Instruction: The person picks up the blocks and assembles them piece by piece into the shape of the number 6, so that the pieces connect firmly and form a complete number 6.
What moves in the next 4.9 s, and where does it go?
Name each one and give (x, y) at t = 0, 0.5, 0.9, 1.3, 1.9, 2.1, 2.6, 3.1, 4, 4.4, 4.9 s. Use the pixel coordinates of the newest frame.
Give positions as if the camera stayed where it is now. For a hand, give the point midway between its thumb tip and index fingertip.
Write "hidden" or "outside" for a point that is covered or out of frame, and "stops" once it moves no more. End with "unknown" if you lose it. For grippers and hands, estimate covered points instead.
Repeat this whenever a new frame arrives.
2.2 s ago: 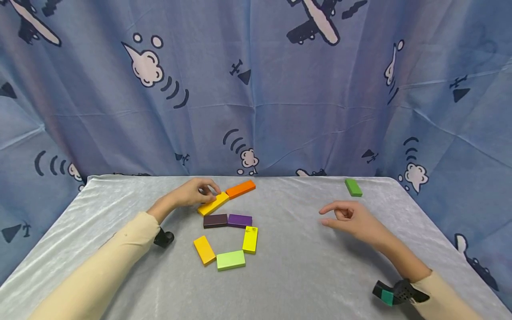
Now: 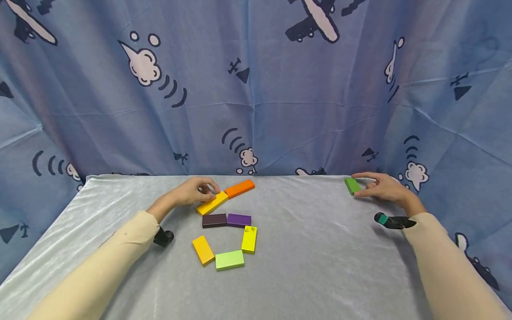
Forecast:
green rectangular block: (353, 186) (353, 186) (338, 188) (312, 194) (266, 200) (254, 202) (223, 213) (207, 220) (192, 224) stops
right hand: (362, 185) (360, 187) (346, 188) (320, 193) (274, 200) (261, 202) (232, 213) (216, 221) (200, 224) stops

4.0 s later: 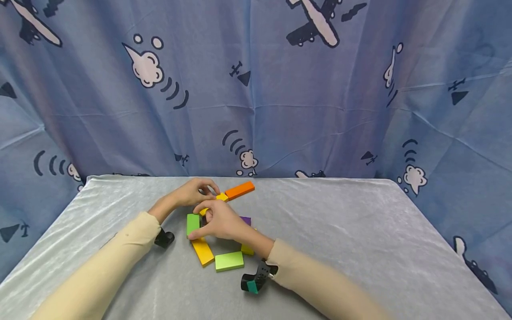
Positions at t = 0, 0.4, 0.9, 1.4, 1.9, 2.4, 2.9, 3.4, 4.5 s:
right hand: (200, 225) (199, 226) (200, 226) (199, 227) (200, 227) (198, 227) (200, 226) (201, 226) (215, 220)

